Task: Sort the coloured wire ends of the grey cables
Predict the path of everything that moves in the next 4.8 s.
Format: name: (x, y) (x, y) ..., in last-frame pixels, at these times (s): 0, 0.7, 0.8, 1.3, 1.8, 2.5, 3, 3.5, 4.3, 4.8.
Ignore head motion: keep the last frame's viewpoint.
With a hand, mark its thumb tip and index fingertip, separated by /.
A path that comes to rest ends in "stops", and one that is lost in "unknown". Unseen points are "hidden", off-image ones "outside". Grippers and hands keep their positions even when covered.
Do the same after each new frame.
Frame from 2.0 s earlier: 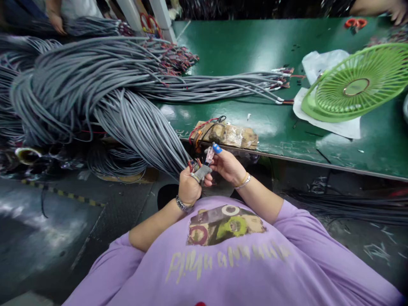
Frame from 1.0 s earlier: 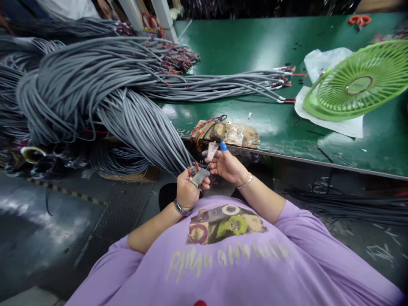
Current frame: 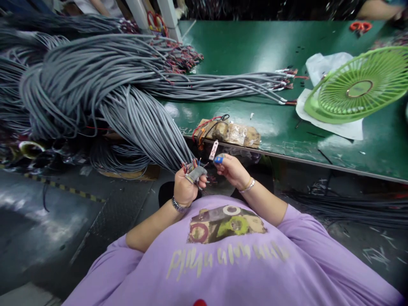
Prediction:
grey cable with coloured wire ends: (194, 166) (202, 163) (202, 163) (196, 162) (199, 160) (193, 165) (192, 163) (199, 160) (194, 171) (171, 186)
left hand: (203, 167)/(203, 172) (211, 165)/(210, 168) (212, 165)/(210, 168) (204, 166)/(202, 166) (206, 163)/(205, 165) (201, 168)/(200, 171) (199, 162)/(199, 167) (208, 163)/(207, 164) (202, 169)/(206, 168) (186, 174)/(190, 176)
right hand: (214, 158)/(219, 162) (219, 136)/(211, 150) (219, 135)/(211, 149) (216, 141)/(210, 150) (215, 141)/(211, 150) (220, 144)/(213, 155) (217, 145)/(209, 155) (221, 137)/(209, 150) (230, 146)/(221, 154) (233, 171)/(231, 170)

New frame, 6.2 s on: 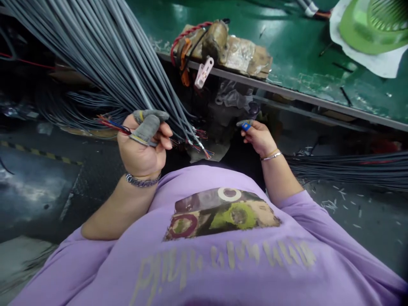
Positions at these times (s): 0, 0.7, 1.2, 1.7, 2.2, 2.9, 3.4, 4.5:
grey cable with coloured wire ends: (198, 143) (189, 135) (190, 134) (203, 126) (185, 114) (187, 119) (190, 119) (186, 118)
left hand: (151, 108)/(162, 117) (179, 125)/(180, 128) (202, 139)/(202, 138) (209, 141)/(205, 141) (196, 118)/(194, 132) (198, 125)/(196, 134) (198, 122)/(194, 133) (186, 119)/(185, 127)
right hand: (240, 124)/(241, 126) (231, 133)/(230, 135) (192, 138)/(192, 128) (206, 122)/(212, 124) (193, 115)/(201, 120) (188, 115)/(197, 118) (192, 113)/(200, 119) (187, 117)/(196, 120)

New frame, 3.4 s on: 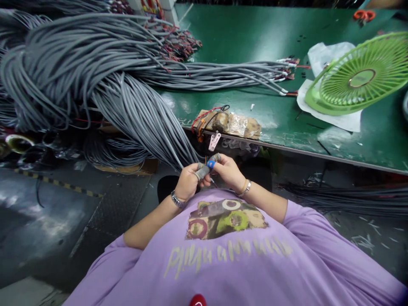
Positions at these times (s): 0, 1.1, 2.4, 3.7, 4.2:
left hand: (211, 168)/(208, 175) (202, 166)/(201, 171) (204, 166)/(203, 171) (202, 166)/(201, 171) (210, 164)/(207, 168)
right hand: (207, 162)/(212, 164) (204, 166)/(209, 166) (206, 162)/(211, 164) (214, 153)/(216, 157) (219, 132)/(210, 144)

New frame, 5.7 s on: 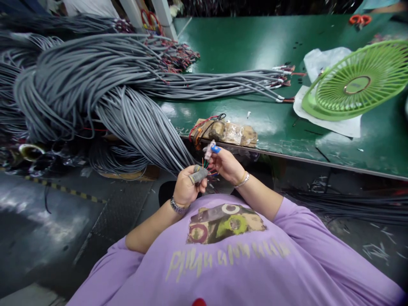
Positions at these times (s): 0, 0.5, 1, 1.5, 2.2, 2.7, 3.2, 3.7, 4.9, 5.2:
left hand: (207, 171)/(203, 177) (208, 168)/(205, 174) (208, 168)/(206, 174) (209, 168)/(205, 174) (205, 169)/(203, 174) (206, 168)/(204, 173) (203, 171)/(202, 176) (205, 167)/(204, 171) stops
right hand: (213, 143)/(207, 152) (216, 142)/(210, 153) (218, 138)/(203, 150) (217, 136)/(206, 149) (216, 142)/(210, 151) (216, 137)/(206, 147) (218, 140)/(207, 152) (214, 138)/(207, 148) stops

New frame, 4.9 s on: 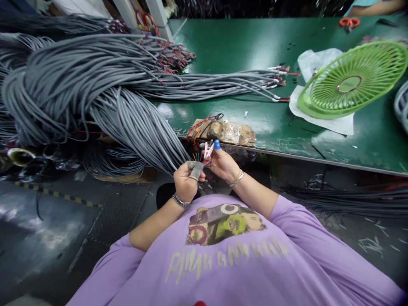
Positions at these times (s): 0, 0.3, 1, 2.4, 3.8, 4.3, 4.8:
left hand: (201, 165)/(201, 169) (202, 165)/(203, 169) (199, 171)/(199, 175) (203, 166)/(203, 170) (203, 167)/(202, 168) (203, 174)/(203, 177) (209, 183)/(207, 188)
right hand: (213, 137)/(205, 149) (213, 136)/(206, 147) (210, 151)/(202, 160) (213, 137)/(205, 152) (213, 136)/(204, 147) (213, 154)/(206, 163) (205, 175)/(207, 175)

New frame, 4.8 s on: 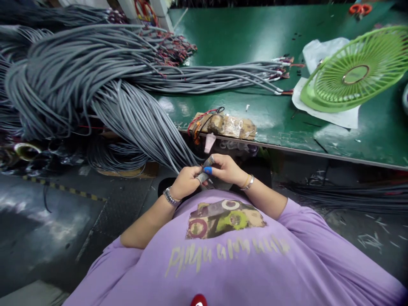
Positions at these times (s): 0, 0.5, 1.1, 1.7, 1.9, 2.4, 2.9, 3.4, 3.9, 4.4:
grey cable with coloured wire ends: (203, 169) (203, 166) (200, 165) (201, 162) (201, 162) (199, 162) (200, 163) (202, 164) (199, 164) (201, 158)
left hand: (210, 176)/(208, 181) (210, 171)/(209, 178) (205, 169)/(206, 177) (206, 167)/(208, 175) (206, 166)/(208, 173) (202, 165)/(205, 171) (206, 168)/(207, 175) (208, 169)/(207, 175) (204, 166)/(204, 172) (205, 161)/(204, 169)
right hand: (206, 168)/(208, 169) (208, 167)/(211, 168) (208, 165)/(207, 166) (204, 161)/(209, 164) (205, 160)/(211, 164) (205, 161)/(211, 164) (205, 161)/(209, 165) (203, 165)/(209, 165) (206, 164)/(210, 165) (217, 138)/(210, 150)

